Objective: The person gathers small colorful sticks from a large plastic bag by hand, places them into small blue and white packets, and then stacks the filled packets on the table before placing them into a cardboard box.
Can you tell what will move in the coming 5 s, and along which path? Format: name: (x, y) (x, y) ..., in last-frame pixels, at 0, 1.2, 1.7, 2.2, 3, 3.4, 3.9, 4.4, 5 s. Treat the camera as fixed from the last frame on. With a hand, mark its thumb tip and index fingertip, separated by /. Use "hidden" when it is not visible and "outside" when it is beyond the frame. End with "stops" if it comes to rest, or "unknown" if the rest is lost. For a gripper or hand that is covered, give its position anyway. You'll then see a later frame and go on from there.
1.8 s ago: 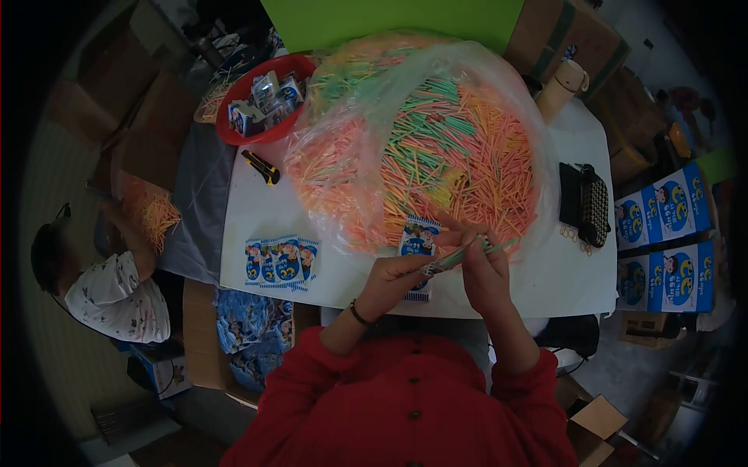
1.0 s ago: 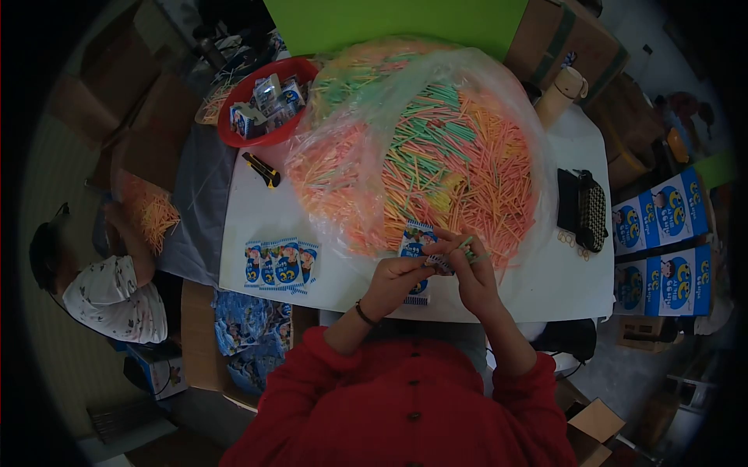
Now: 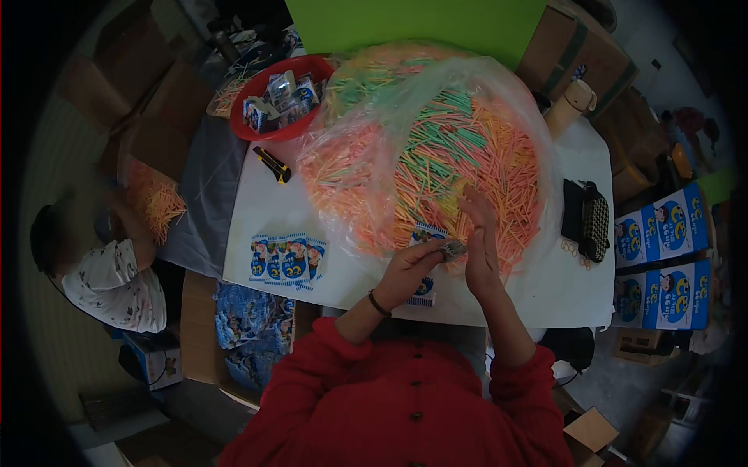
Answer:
blue and white packet: (449, 249) (301, 255) stops
blue and white packet: (425, 235) (425, 235) (418, 239) (408, 237) (418, 236) (439, 255) (434, 264) (440, 243) (373, 262)
bunch of green sticks: hidden hidden (508, 208) (514, 227) (529, 232) (486, 241) (463, 250) (451, 234) hidden
left hand: (439, 256)/(450, 241) (417, 262)/(400, 259) (414, 250)/(407, 245) (398, 230)/(406, 226) (413, 241)/(417, 223) (431, 262)/(436, 249) (436, 278)/(444, 261) (443, 254)/(452, 232) (386, 268)/(386, 245)
right hand: (483, 227)/(464, 196) (468, 140)/(467, 134) (495, 205)/(489, 198) (516, 218)/(507, 212) (524, 226)/(514, 221) (483, 242)/(469, 242) (448, 258)/(437, 258) (459, 238)/(448, 211) (491, 222)/(490, 221)

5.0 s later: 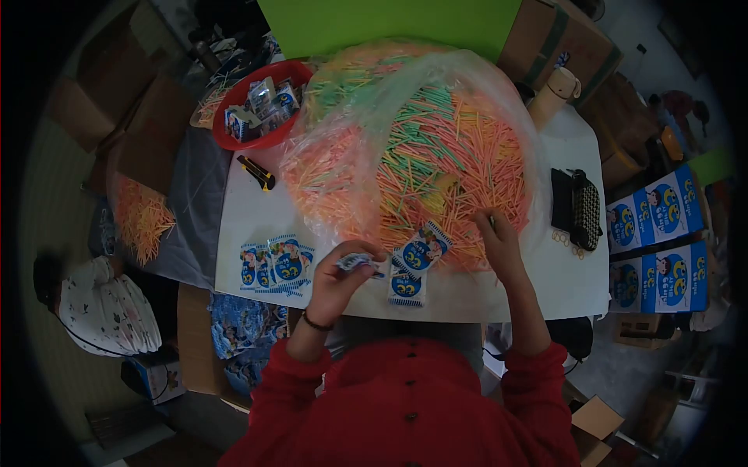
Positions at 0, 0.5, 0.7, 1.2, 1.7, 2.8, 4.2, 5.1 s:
blue and white packet: (358, 264) (281, 269) stops
blue and white packet: (422, 248) (422, 248) (422, 248) (426, 243) (418, 243) (423, 263) (436, 251) (438, 245)
bunch of pink and orange sticks: hidden hidden hidden (485, 248) (498, 226) (492, 240) (475, 241) (449, 244)
left hand: (371, 269)/(370, 246) (347, 258)/(334, 238) (425, 254)/(412, 238) (425, 246)/(420, 236) (411, 233)/(424, 238) (415, 261)/(427, 263) (430, 260)/(439, 254) (439, 252)/(448, 234)
right hand: (477, 217)/(476, 215) (463, 255)/(464, 234) (472, 251)/(468, 234) (471, 242)/(470, 235) (490, 224)/(485, 220) (478, 246)/(478, 233) (490, 227)/(476, 233) (462, 230)/(442, 215)

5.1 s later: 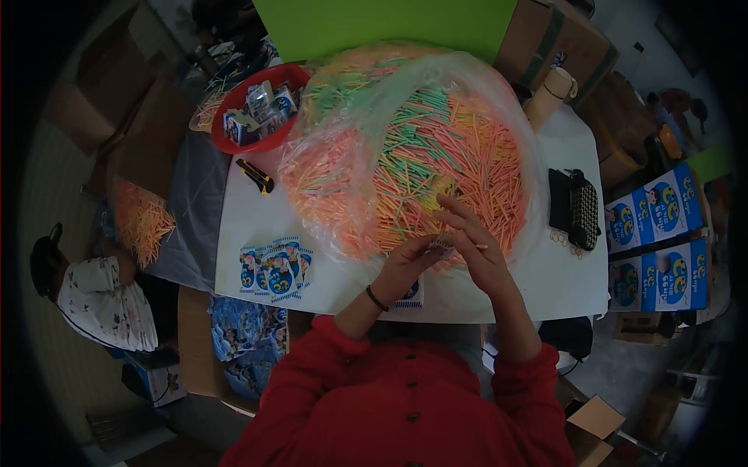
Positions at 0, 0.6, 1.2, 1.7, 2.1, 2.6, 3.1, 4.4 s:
blue and white packet: (435, 248) (301, 258) (285, 267) stops
blue and white packet: hidden (407, 278) (407, 278) (402, 275) (382, 255) (394, 249) (408, 253) (421, 264)
bunch of pink and orange sticks: hidden hidden hidden (485, 243) (493, 244) (494, 242) (484, 247) (445, 251)
left hand: (436, 254)/(445, 236) (306, 267)/(299, 252) (408, 280)/(388, 269) (399, 272)/(390, 264) (372, 253)/(366, 248) (374, 238)/(381, 227) (408, 255)/(413, 248) (428, 277)/(436, 257)
right hand: (458, 232)/(438, 218) (500, 255)/(498, 240) (488, 250)/(482, 237) (475, 245)/(472, 235) (483, 243)/(478, 235) (487, 239)/(480, 233) (505, 232)/(493, 228) (433, 262)/(422, 250)

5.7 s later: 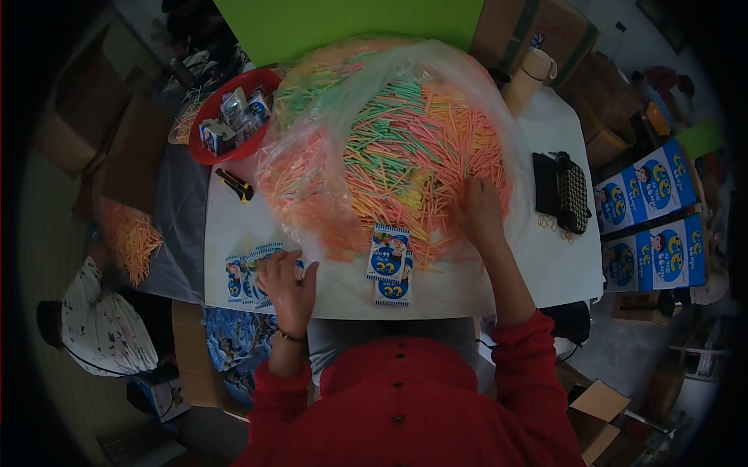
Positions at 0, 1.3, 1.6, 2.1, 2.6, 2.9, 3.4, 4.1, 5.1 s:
blue and white packet: (388, 251) (373, 236) (369, 241) (379, 248) (381, 245) (391, 246) (398, 248) (403, 248) (263, 277)
bunch of pink and orange sticks: hidden (471, 198) (463, 231) (436, 213) (474, 219) (479, 215) (465, 228) (415, 240) hidden
left hand: (313, 266)/(297, 253) (372, 242)/(374, 230) (370, 238)/(377, 231) (376, 243)/(383, 238) (373, 241)/(388, 237) (381, 245)/(393, 241) (396, 257)/(402, 249) (408, 260)/(416, 246) (382, 270)/(367, 252)
right hand: (457, 201)/(470, 182) (464, 198)/(458, 198) (456, 230)/(453, 224) (429, 217)/(444, 216) (462, 220)/(458, 212) (474, 215)/(469, 205) (474, 217)/(461, 222) (428, 237)/(414, 241) (449, 245)/(439, 227)

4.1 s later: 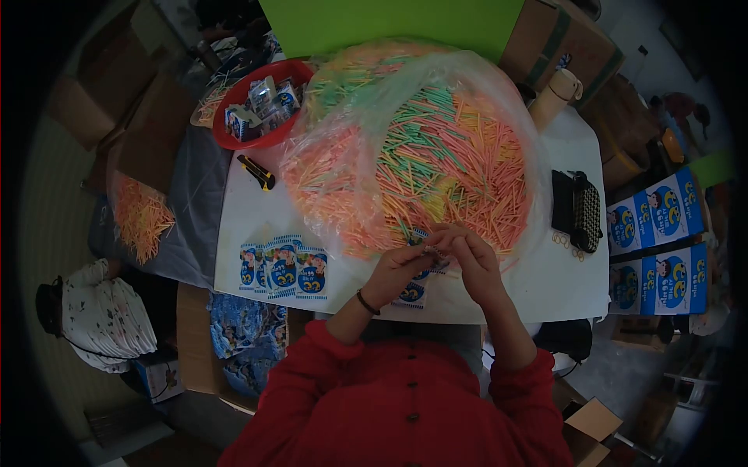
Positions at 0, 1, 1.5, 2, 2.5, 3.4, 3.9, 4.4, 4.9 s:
blue and white packet: (428, 251) (282, 267) stops
blue and white packet: (427, 258) (427, 258) (400, 251) (410, 244) (399, 231) (406, 249) (402, 251) (422, 262) (426, 266)
bunch of pink and orange sticks: hidden hidden (479, 235) (492, 236) (476, 241) (477, 241) (484, 241) (469, 251) (453, 256)
left hand: (429, 263)/(438, 250) (403, 271)/(390, 252) (404, 252)/(396, 239) (411, 242)/(408, 226) (404, 234)/(407, 229) (394, 242)/(405, 237) (389, 241)/(402, 235) (426, 272)/(432, 266) (428, 277)/(436, 263)
right hand: (454, 242)/(440, 245) (468, 252)/(460, 234) (471, 243)/(473, 226) (482, 225)/(478, 220) (473, 232)/(468, 230) (483, 255)/(478, 243) (478, 242)/(474, 231) (484, 239)/(471, 245) (440, 264)/(434, 266)

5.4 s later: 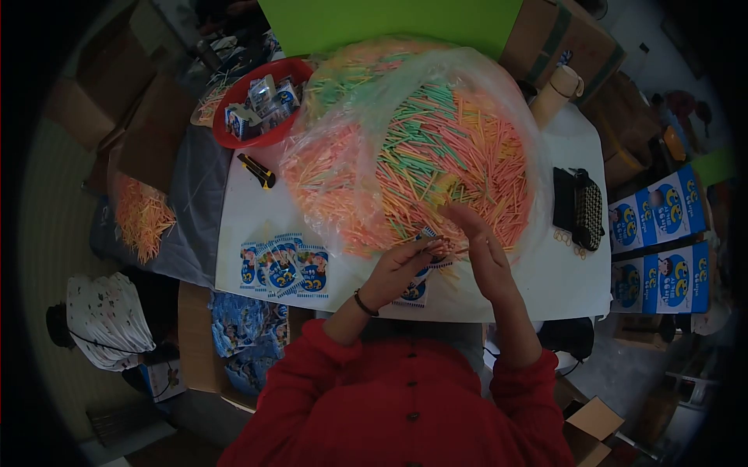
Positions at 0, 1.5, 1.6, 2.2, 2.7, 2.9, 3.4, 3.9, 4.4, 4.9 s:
blue and white packet: (428, 245) (298, 268) stops
blue and white packet: (437, 251) (437, 251) (427, 254) (423, 227) (427, 242) (442, 242) (437, 239) (444, 242) (436, 243) (406, 242)
bunch of pink and orange sticks: hidden (499, 223) (500, 232) (508, 232) (500, 230) (495, 234) (472, 237) (476, 235) (453, 240) hidden
left hand: (427, 258)/(439, 240) (420, 255)/(410, 243) (417, 254)/(408, 244) (400, 229)/(403, 217) (414, 250)/(420, 242) (423, 259)/(430, 249) (428, 260)/(436, 248) (428, 259)/(434, 246) (431, 257)/(441, 241) (387, 253)/(383, 230)
right hand: (477, 231)/(455, 211) (498, 222)/(494, 212) (487, 231)/(482, 224) (517, 212)/(508, 206) (498, 230)/(491, 226) (503, 226)/(496, 229) (464, 237)/(455, 245) (474, 230)/(465, 235) (441, 254)/(439, 227) (500, 233)/(498, 218)

